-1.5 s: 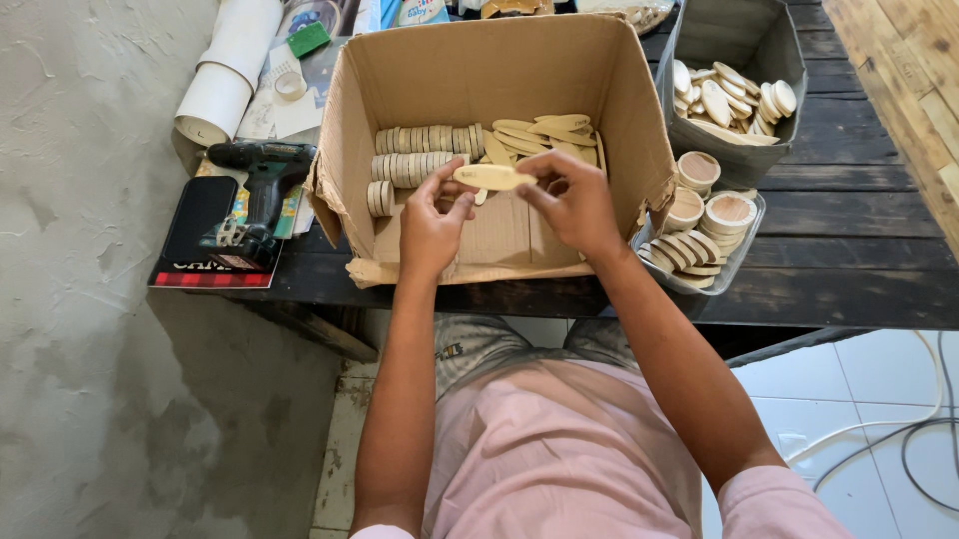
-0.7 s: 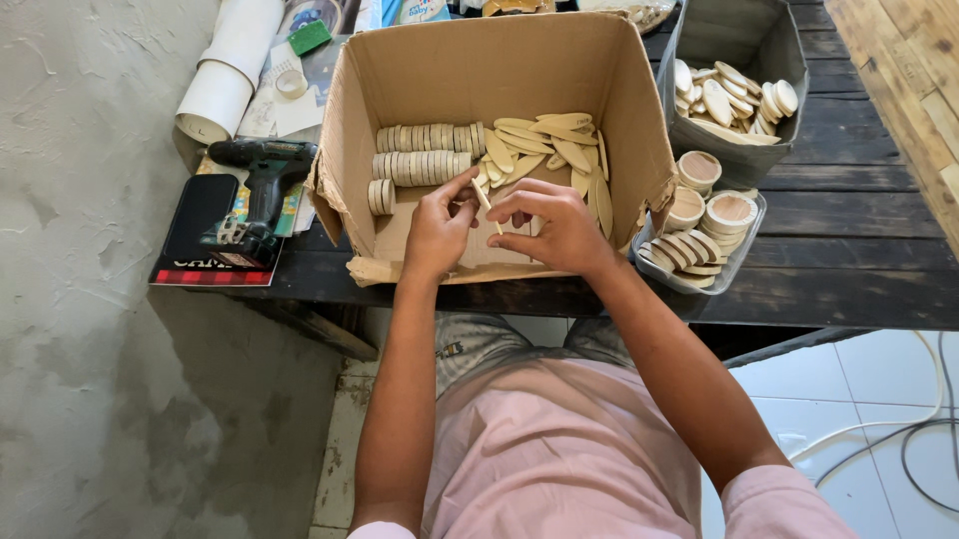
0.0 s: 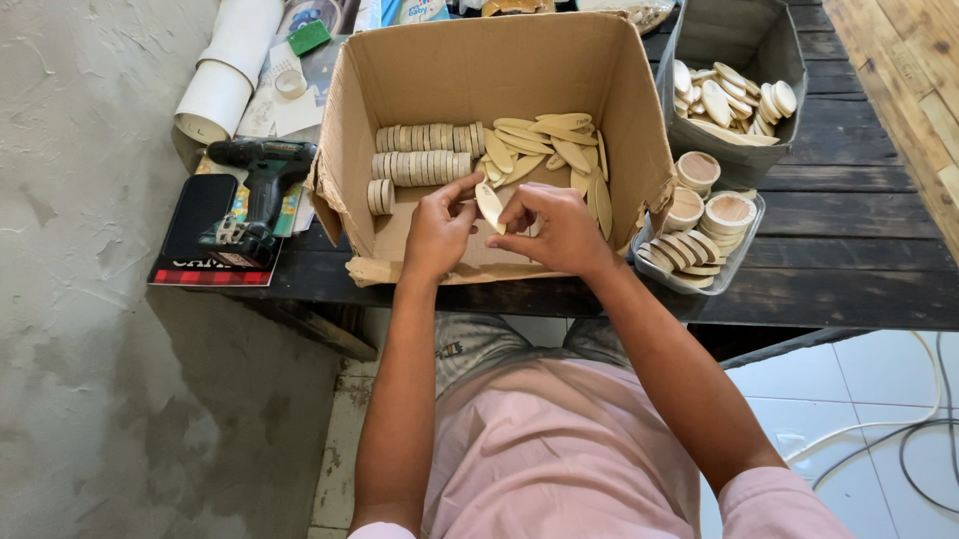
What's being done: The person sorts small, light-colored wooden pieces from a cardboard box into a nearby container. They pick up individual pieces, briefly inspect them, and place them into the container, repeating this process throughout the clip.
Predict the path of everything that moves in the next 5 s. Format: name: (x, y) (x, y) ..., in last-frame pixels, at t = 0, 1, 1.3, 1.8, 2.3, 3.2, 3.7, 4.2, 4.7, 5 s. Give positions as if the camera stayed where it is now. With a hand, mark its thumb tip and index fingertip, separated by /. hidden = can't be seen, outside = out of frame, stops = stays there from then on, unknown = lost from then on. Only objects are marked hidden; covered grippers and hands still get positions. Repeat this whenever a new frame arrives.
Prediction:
flat oval wooden piece: (490, 207) (495, 176) (499, 191) (493, 197) (496, 200) (497, 186) (494, 179) (489, 183) (527, 205) (733, 74)
left hand: (469, 208)/(483, 174) (472, 189)/(466, 165) (510, 211)/(503, 177) (513, 208)/(505, 184) (487, 201)/(484, 158) (462, 175)/(476, 174) (455, 184)/(469, 172) (455, 183)/(464, 169) (457, 184)/(464, 170) (461, 186)/(476, 183)
right hand: (487, 241)/(503, 223) (528, 181)/(530, 159) (518, 205)/(510, 167) (496, 212)/(491, 194) (497, 208)/(502, 234) (510, 206)/(521, 196) (519, 192)/(528, 177) (513, 193)/(512, 183) (544, 233)/(545, 222) (778, 76)/(775, 88)

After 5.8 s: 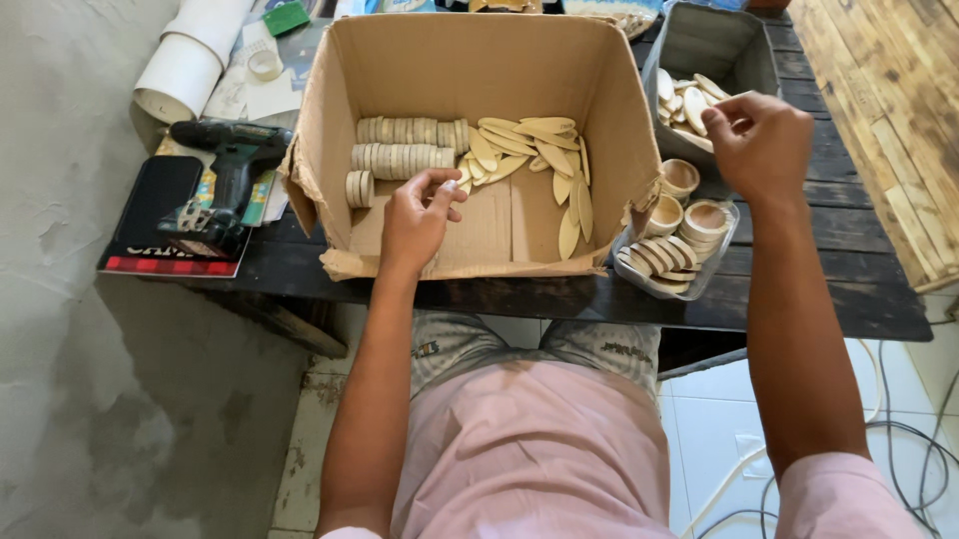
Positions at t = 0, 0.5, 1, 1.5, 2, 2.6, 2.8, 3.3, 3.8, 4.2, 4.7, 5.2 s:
flat oval wooden piece: hidden hidden hidden (536, 181) (490, 208) (492, 178) (492, 180) (488, 181) (477, 212) (479, 214) (478, 208) (494, 179)
left hand: (449, 181)/(462, 180) (446, 190)/(458, 177) (446, 193)/(459, 180) (450, 192)/(462, 179) (472, 203)/(474, 181) (457, 191)/(456, 166) (461, 198)/(463, 170) (457, 193)/(459, 166) (458, 203)/(473, 179) (458, 206)/(478, 178) (454, 203)/(474, 170) (456, 192)/(463, 167)
right hand: (706, 110)/(712, 112) (517, 205)/(516, 177) (541, 208)/(539, 206) (550, 205)/(538, 202) (502, 218)/(477, 178) (516, 186)/(511, 159) (515, 191)/(512, 163) (513, 195)/(510, 172) (480, 236)/(479, 219) (480, 237)/(481, 223) (488, 226)/(482, 229) (513, 188)/(508, 168)

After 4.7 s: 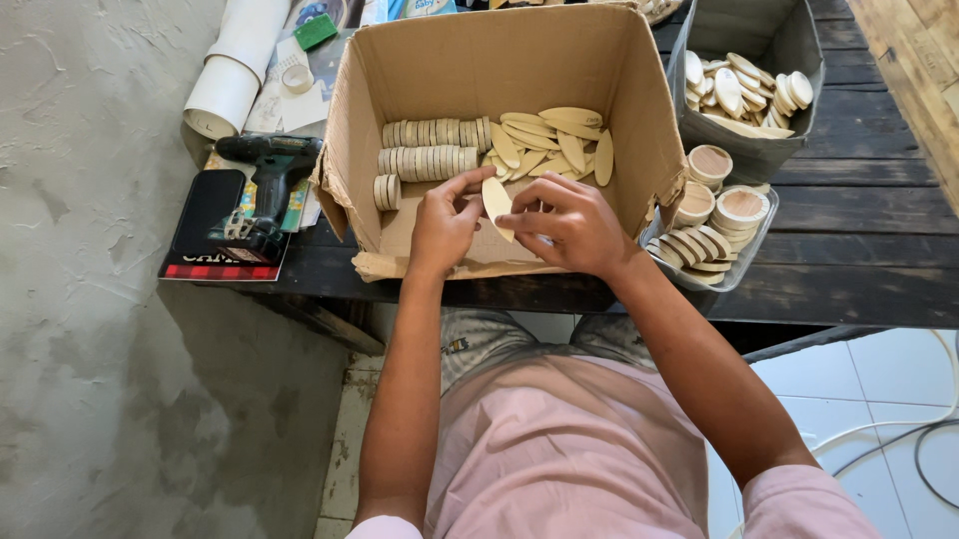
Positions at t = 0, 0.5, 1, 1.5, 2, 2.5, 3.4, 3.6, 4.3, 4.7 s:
flat oval wooden piece: (498, 207) (513, 177) (517, 187) (522, 194) (498, 188) (500, 202) (522, 190) (524, 184) (583, 162) (788, 67)
left hand: (475, 203)/(493, 170) (477, 191)/(482, 167) (512, 197)/(507, 175) (525, 210)/(520, 190) (466, 174)/(467, 181) (486, 201)/(492, 191) (496, 207)/(505, 196) (494, 203)/(497, 197) (462, 180)/(472, 180) (471, 180)/(477, 188)
right hand: (507, 224)/(501, 228) (532, 185)/(526, 166) (525, 200)/(518, 164) (533, 197)/(515, 173) (519, 204)/(513, 188) (505, 232)/(499, 222) (541, 183)/(548, 183) (550, 174)/(554, 176) (620, 171)/(611, 190) (810, 65)/(819, 59)

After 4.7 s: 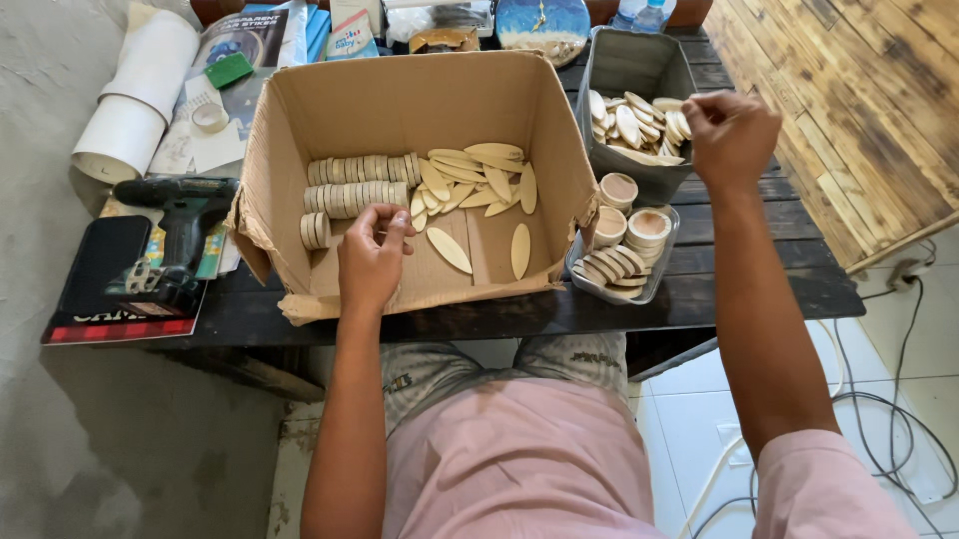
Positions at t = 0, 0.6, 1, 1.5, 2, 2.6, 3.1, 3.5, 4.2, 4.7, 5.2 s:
flat oval wooden piece: (450, 250) (450, 250) (450, 250) (441, 243) (432, 209) (446, 219) (463, 227) (462, 230) (457, 238) (424, 214) (420, 217)
left hand: (401, 214)/(408, 221) (401, 219)/(408, 218) (401, 217)/(407, 218) (403, 216)/(409, 220) (401, 227)/(412, 220) (447, 244)/(433, 233) (466, 257)/(454, 241) (463, 248)/(448, 234) (466, 252)/(442, 230) (400, 220)/(407, 210) (408, 216)/(408, 201)
right hand: (689, 103)/(696, 98) (666, 113)/(669, 123) (449, 228)/(454, 212) (464, 262)/(456, 251) (467, 215)/(456, 202) (463, 223)/(445, 197) (455, 228)/(437, 207) (443, 234)/(427, 217) (460, 245)/(423, 206) (453, 230)/(434, 186) (431, 240)/(430, 218)

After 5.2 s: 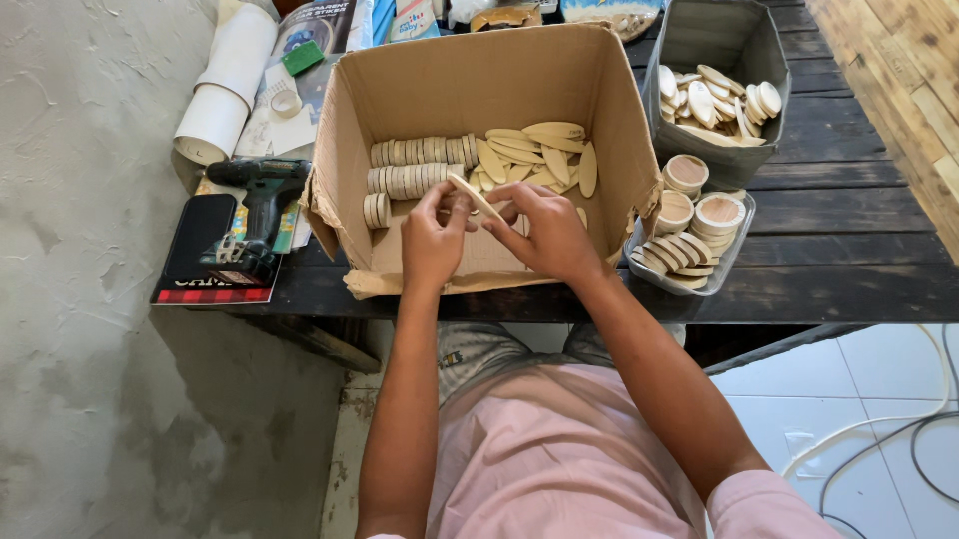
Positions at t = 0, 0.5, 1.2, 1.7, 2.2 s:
right hand: (487, 222)/(486, 200) (483, 233)/(486, 204) (503, 208)/(507, 189) (495, 215)/(509, 214) (514, 201)/(504, 173)

